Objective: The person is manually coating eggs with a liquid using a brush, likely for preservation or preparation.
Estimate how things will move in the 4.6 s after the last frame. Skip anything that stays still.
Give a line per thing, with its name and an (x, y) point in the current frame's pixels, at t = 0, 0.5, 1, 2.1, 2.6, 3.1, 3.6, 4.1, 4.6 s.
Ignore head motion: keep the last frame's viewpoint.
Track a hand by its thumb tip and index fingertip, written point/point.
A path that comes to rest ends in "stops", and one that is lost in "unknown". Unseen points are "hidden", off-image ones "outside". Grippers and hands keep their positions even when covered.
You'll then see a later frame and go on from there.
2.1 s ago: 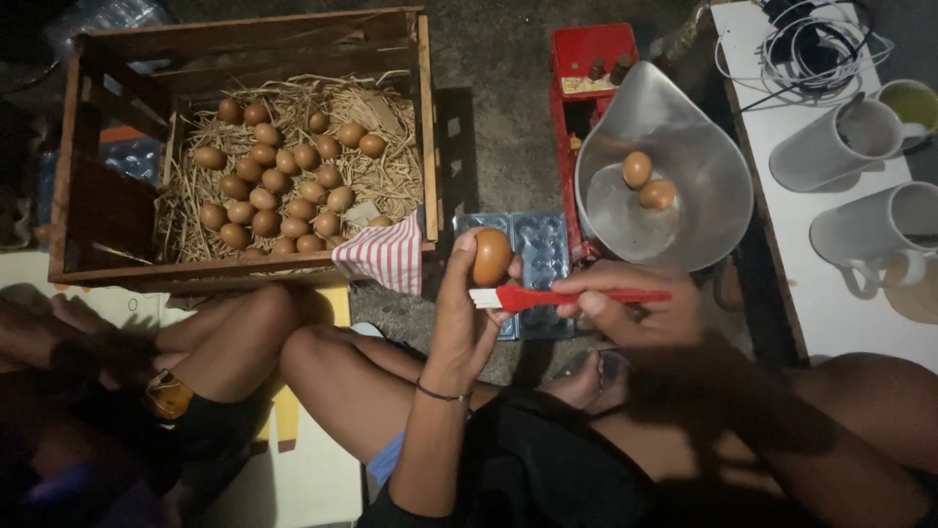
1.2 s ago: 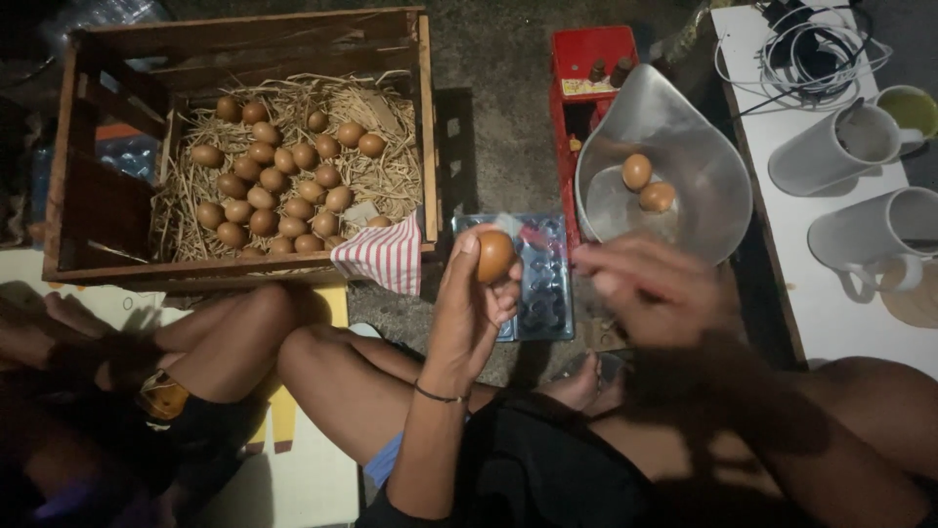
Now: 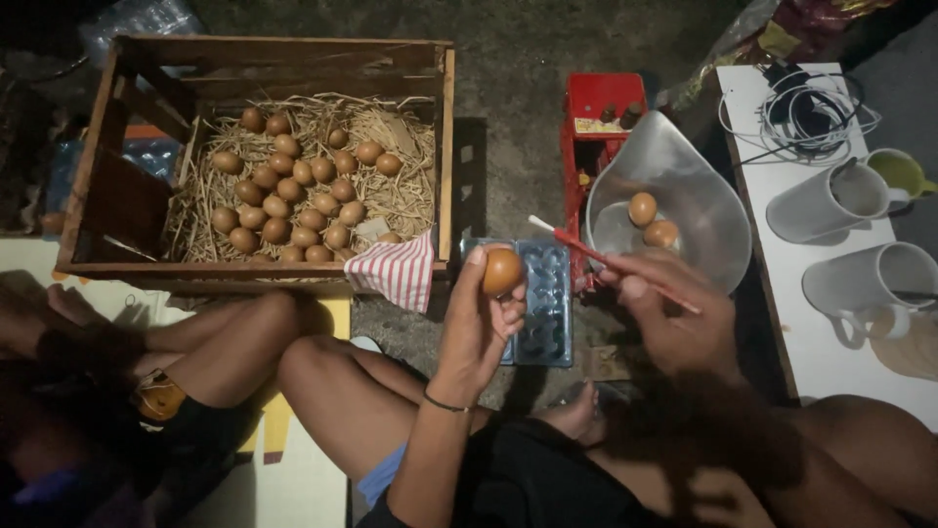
brown egg: (501, 271) (493, 276) (497, 280) (494, 276) (499, 274) (499, 269) (490, 270) (474, 259) (508, 267)
red brush with white bristles: (608, 263) (578, 312) (593, 289) (603, 270) (590, 295) (575, 305) (609, 261) (620, 251) (594, 298)
left hand: (475, 247)/(503, 245) (456, 247)/(505, 252) (461, 248)/(505, 255) (458, 246)/(504, 242) (476, 253)/(504, 246) (472, 250)/(507, 242) (457, 254)/(497, 238) (451, 251)/(478, 230) (485, 251)/(526, 248)
right hand: (619, 281)/(605, 260) (599, 316)/(573, 309) (614, 295)/(592, 281) (617, 276)/(599, 263) (613, 288)/(592, 296) (585, 322)/(570, 312) (627, 267)/(610, 249) (661, 217)/(639, 225) (612, 309)/(589, 288)

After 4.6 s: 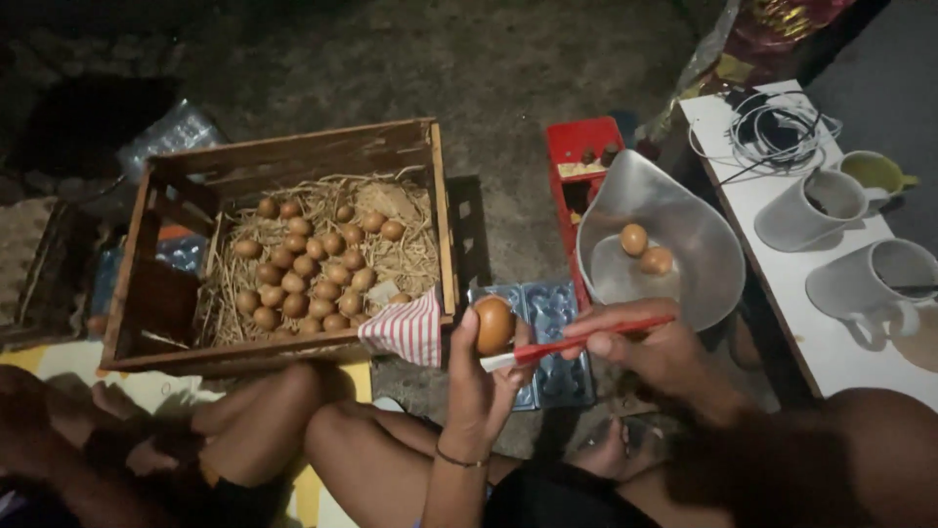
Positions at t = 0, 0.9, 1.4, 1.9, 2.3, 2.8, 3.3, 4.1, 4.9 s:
red brush with white bristles: (576, 342) (583, 320) (600, 304) (586, 319) (586, 311) (573, 327) (572, 337) (597, 293) (569, 313)
left hand: (469, 314)/(506, 304) (463, 304)/(497, 300) (450, 302)/(494, 300) (479, 307)/(490, 294) (447, 302)/(484, 298) (457, 305)/(495, 293) (469, 307)/(495, 295) (456, 304)/(497, 300) (462, 307)/(493, 296)
right hand: (593, 350)/(570, 333) (580, 320)/(574, 315) (617, 298)/(596, 296) (594, 317)/(578, 316) (593, 301)/(577, 298) (576, 313)/(562, 314) (580, 327)/(565, 326) (614, 284)/(591, 281) (568, 313)/(556, 305)

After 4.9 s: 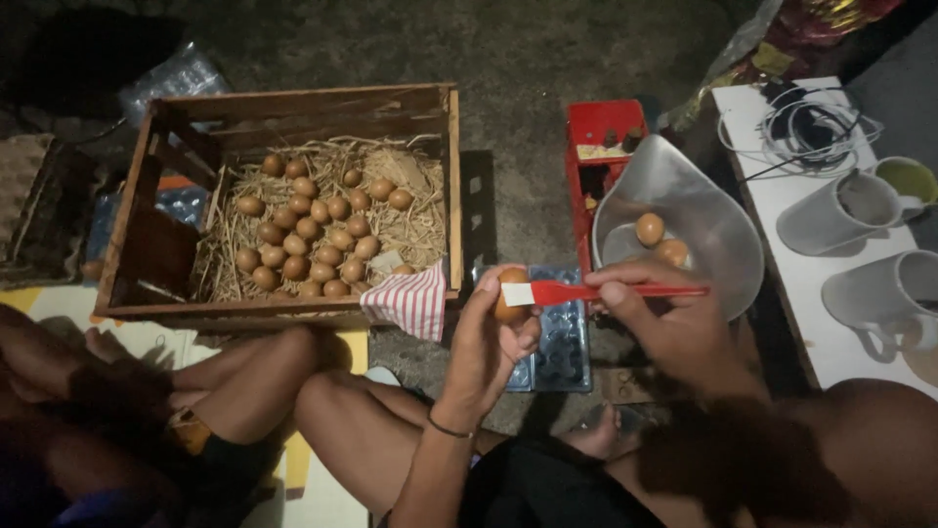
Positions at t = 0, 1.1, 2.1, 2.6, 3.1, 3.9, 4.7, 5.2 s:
red brush with white bristles: (602, 292) (596, 303) (603, 310) (606, 313) (596, 299) (601, 300) (591, 317) (606, 297)
right hand: (602, 291)/(589, 282) (606, 301)/(594, 297) (612, 315)/(597, 306) (615, 321)/(599, 308) (606, 330)/(582, 296) (608, 321)/(588, 295) (594, 337)/(574, 314) (610, 304)/(594, 292)

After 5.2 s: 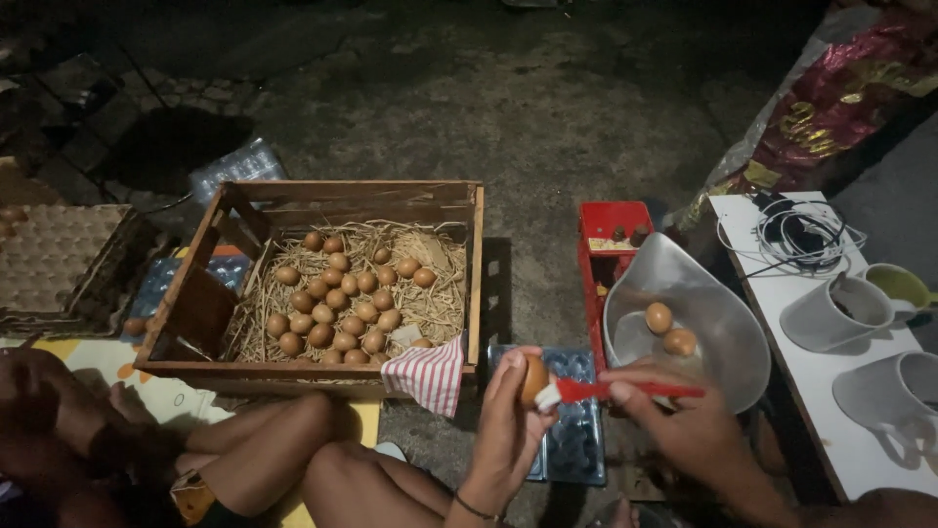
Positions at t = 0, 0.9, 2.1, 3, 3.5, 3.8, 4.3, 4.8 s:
red brush with white bristles: (616, 390) (603, 402) (619, 392) (623, 383) (623, 405) (649, 368) (648, 368) (639, 374)
right hand: (620, 397)/(605, 384) (607, 408)/(597, 398) (623, 395)/(609, 384) (639, 384)/(612, 373) (633, 403)/(606, 396) (661, 375)/(638, 355) (659, 371)/(635, 356) (653, 378)/(626, 364)

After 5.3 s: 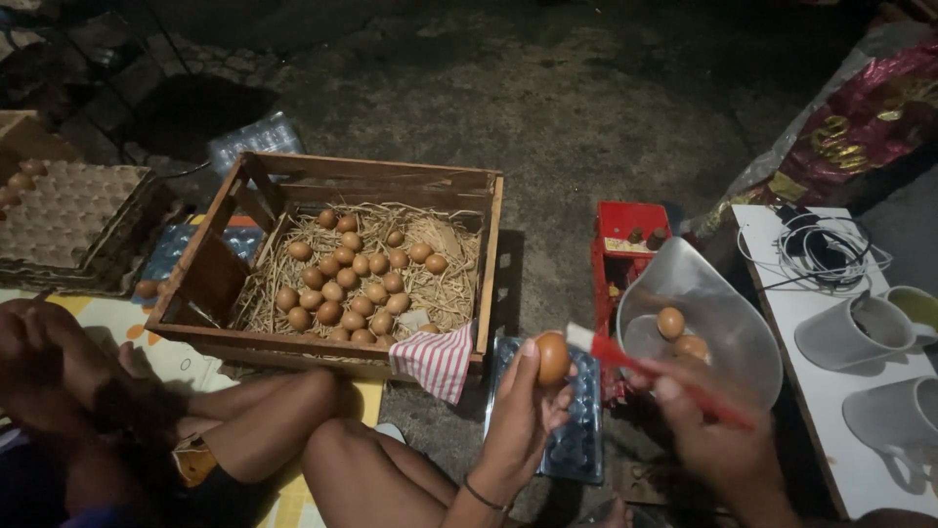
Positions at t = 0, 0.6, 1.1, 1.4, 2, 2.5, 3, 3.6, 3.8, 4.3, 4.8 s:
brown egg: (551, 359) (549, 364) (544, 365) (543, 364) (550, 362) (539, 366) (540, 367) (536, 362) (536, 369) (539, 374) (541, 377)
red brush with white bristles: (657, 378) (647, 394) (645, 389) (657, 376) (626, 405) (616, 405) (626, 395) (620, 413) (616, 429) (643, 399) (661, 389)
left hand: (528, 344)/(562, 332) (531, 344)/(563, 340) (527, 345)/(559, 346) (518, 344)/(549, 335) (525, 348)/(564, 367) (514, 346)/(551, 342) (513, 346)/(552, 341) (516, 350)/(545, 340) (513, 348)/(544, 354) (511, 346)/(551, 359) (513, 351)/(551, 357)
right hand: (666, 392)/(646, 366) (654, 406)/(634, 390) (651, 402)/(628, 387) (666, 384)/(646, 366) (639, 415)/(617, 399) (623, 433)/(602, 406) (630, 417)/(611, 393) (628, 432)/(609, 412) (625, 441)/(602, 425) (650, 416)/(633, 394) (668, 404)/(652, 378)

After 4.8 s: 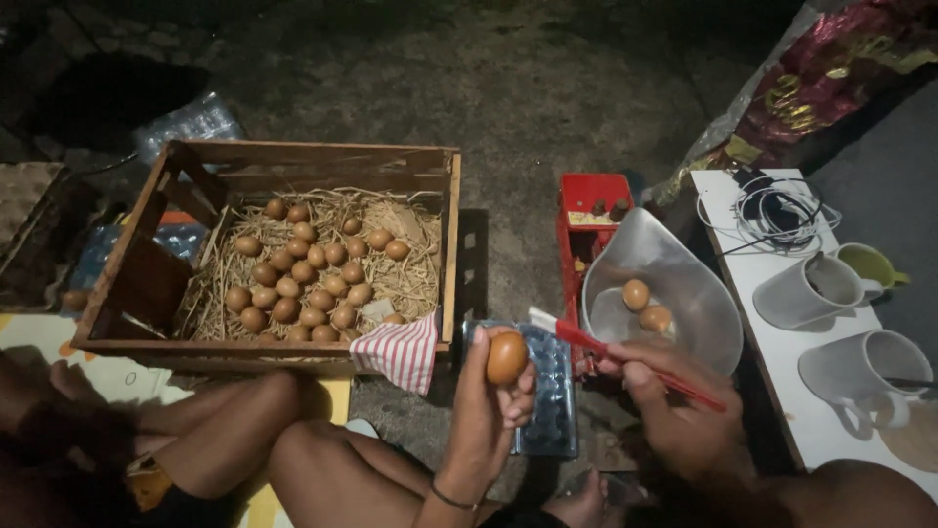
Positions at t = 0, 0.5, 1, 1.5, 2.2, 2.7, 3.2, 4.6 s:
brown egg: (506, 358) (505, 349) (508, 350) (506, 343) (500, 340) (495, 331) stops
red brush with white bristles: (623, 361) (582, 406) (603, 380) (624, 342) (599, 368) (581, 396) (574, 378) (617, 346)
left hand: (476, 334)/(515, 336) (483, 335)/(517, 336) (480, 332)/(513, 320) (481, 322)/(523, 328) (467, 317)/(510, 313) (471, 315)/(504, 319) (466, 320)/(501, 316) (483, 320)/(510, 311)
right hand: (630, 375)/(614, 351) (588, 417)/(566, 404) (605, 395)/(585, 378) (628, 358)/(613, 337) (602, 380)/(583, 356) (591, 415)/(569, 393) (586, 407)/(575, 395) (620, 367)/(616, 335)

